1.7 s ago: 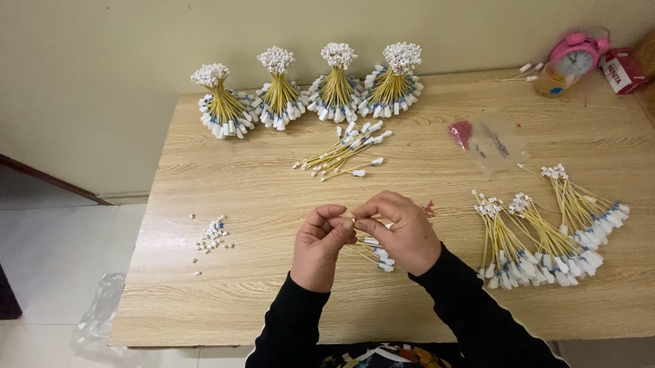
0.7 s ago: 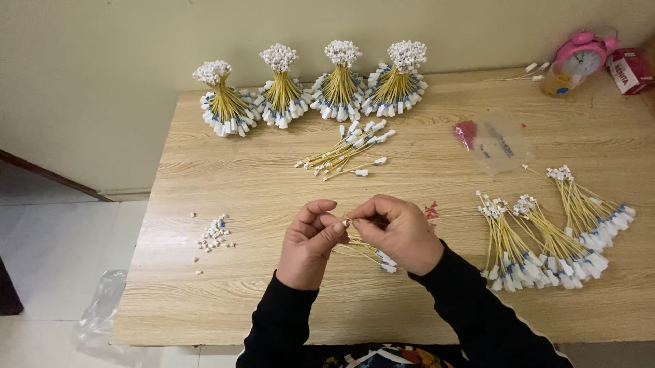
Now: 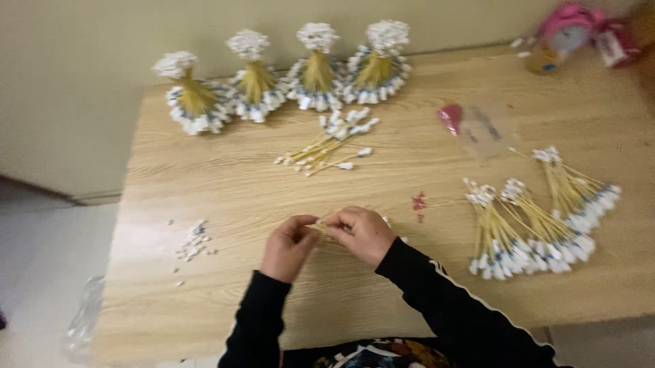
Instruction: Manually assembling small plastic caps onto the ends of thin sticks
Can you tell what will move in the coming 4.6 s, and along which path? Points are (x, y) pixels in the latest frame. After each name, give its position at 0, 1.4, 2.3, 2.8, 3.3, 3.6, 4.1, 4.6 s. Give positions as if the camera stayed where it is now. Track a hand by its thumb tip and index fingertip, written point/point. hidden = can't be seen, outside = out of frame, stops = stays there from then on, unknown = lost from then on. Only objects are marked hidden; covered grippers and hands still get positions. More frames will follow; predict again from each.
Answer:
yellow stick with white and blue cap: hidden (326, 170) (311, 191) (343, 191) (333, 216) (336, 221) stops
left hand: (317, 235)/(315, 220) (303, 182)/(299, 181) (292, 210)/(290, 203) (314, 210)/(311, 198) (329, 217)/(319, 201) (335, 221)/(326, 203) (334, 226)/(324, 205) (334, 227)/(321, 200)
right hand: (328, 230)/(325, 224) (420, 225)/(422, 221) (370, 201)/(373, 200) (363, 207)/(366, 193) (339, 220)/(338, 219) (337, 222)/(338, 224) (335, 226)/(334, 221) (344, 227)/(341, 219)

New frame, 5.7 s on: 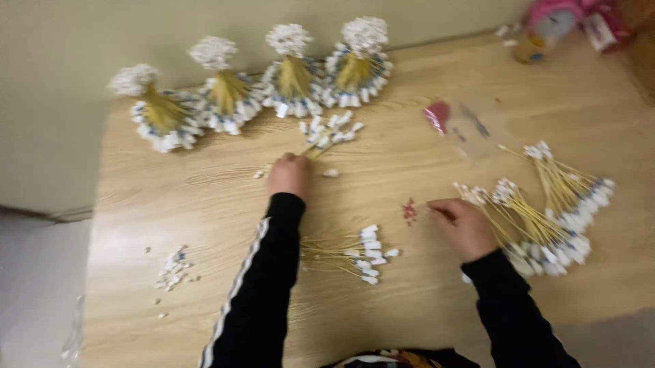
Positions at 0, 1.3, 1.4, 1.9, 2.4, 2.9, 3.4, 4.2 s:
yellow stick with white and blue cap: hidden (324, 150) (325, 158) (327, 235) (328, 260) (323, 265) (327, 260) hidden
left hand: (300, 167)/(299, 165) (304, 167)/(304, 163) (295, 174)/(299, 171) (308, 236)/(308, 225) (325, 255)/(317, 239) (317, 254)/(310, 237) (321, 259)/(310, 236) (285, 193)/(279, 183)
right hand: (432, 213)/(430, 205) (408, 203)/(407, 198) (397, 206)/(397, 197) (333, 253)/(330, 252) (332, 276)/(334, 274) (326, 271)/(322, 270) (336, 265)/(330, 257) (371, 220)/(361, 208)

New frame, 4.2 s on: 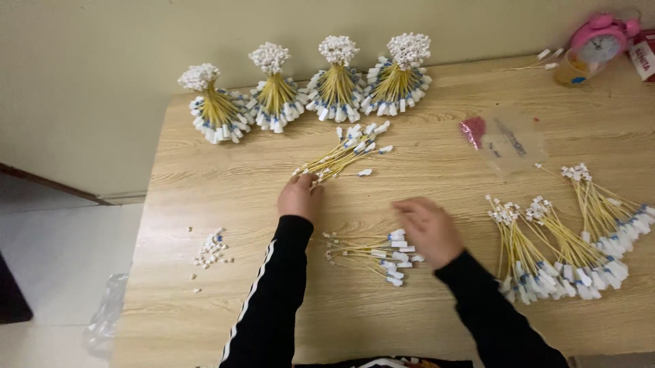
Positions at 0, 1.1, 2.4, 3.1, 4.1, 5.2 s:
yellow stick with white and blue cap: hidden (346, 159) (344, 172) (369, 204) (364, 232) (353, 252)
left hand: (320, 188)/(315, 179) (326, 168)/(324, 164) (314, 174)/(308, 171) (333, 203)/(334, 200) (357, 231)/(349, 213) (350, 253)/(339, 225)
right hand: (403, 218)/(394, 206) (450, 222)/(450, 216) (436, 240)/(440, 234) (413, 226)/(419, 216) (368, 233)/(367, 231) (361, 258)/(356, 253)

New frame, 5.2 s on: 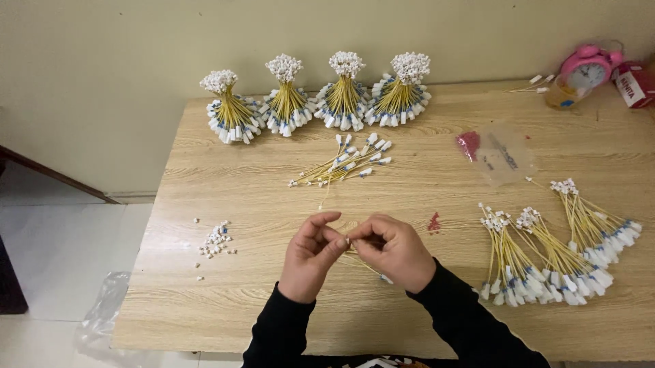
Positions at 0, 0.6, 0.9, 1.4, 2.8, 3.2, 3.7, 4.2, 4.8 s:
yellow stick with white and blue cap: hidden hidden hidden (349, 152) (362, 221) (364, 225) (360, 233) (358, 243) hidden
left hand: (346, 242)/(336, 216) (331, 178)/(326, 165) (332, 171)/(332, 167) (330, 155)/(329, 148) (346, 225)/(348, 218) (354, 232)/(350, 218) (354, 233)/(350, 217) (352, 244)/(345, 223) (331, 180)/(326, 170)
right hand: (355, 246)/(351, 240) (366, 222)/(356, 216) (452, 211)/(449, 208) (436, 233)/(439, 227) (365, 233)/(361, 229) (360, 234)/(360, 234) (362, 233)/(360, 231) (361, 245)/(355, 240) (401, 223)/(395, 210)

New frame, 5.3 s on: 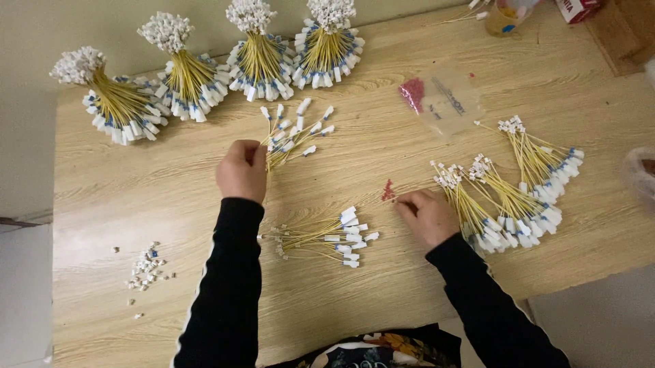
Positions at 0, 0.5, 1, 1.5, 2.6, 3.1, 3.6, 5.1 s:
yellow stick with white and blue cap: (280, 139) (295, 193) (298, 209) (325, 220) (305, 255) (303, 260) (302, 230) hidden
left hand: (264, 150)/(257, 146) (263, 216)/(259, 210) (264, 233)/(261, 227) (287, 234)/(286, 227) (303, 255)/(293, 236) (300, 262)/(288, 238) (257, 211)/(254, 197) (258, 193)/(252, 190)
right hand: (398, 205)/(400, 200) (394, 204)/(398, 199) (391, 205)/(394, 199) (372, 229)/(369, 218) (302, 264)/(301, 259) (310, 264)/(304, 258) (290, 236)/(280, 231) (401, 211)/(397, 206)

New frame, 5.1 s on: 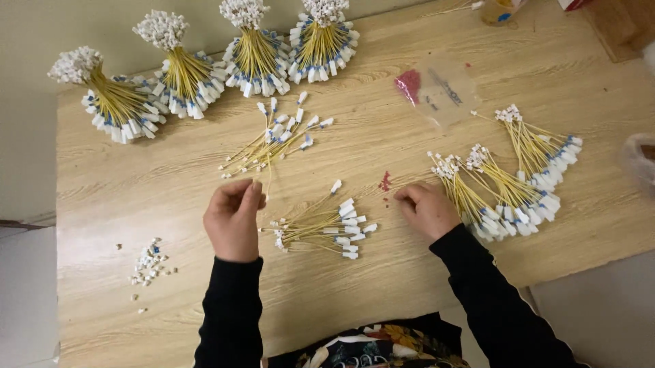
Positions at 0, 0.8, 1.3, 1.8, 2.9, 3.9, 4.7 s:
yellow stick with white and blue cap: (304, 208) (310, 216) (311, 217) (311, 221) (292, 249) (304, 234) (310, 208)
left hand: (257, 185)/(250, 183) (268, 231)/(268, 223) (275, 230)/(277, 227) (280, 234)/(279, 228) (288, 248)/(279, 235) (289, 245)/(279, 231) (249, 181)/(243, 174)
right hand: (400, 202)/(396, 197) (395, 204)/(394, 198) (394, 206)/(399, 202) (332, 237)/(322, 224) (290, 256)/(286, 254) (298, 259)/(288, 256) (298, 231)/(285, 226)

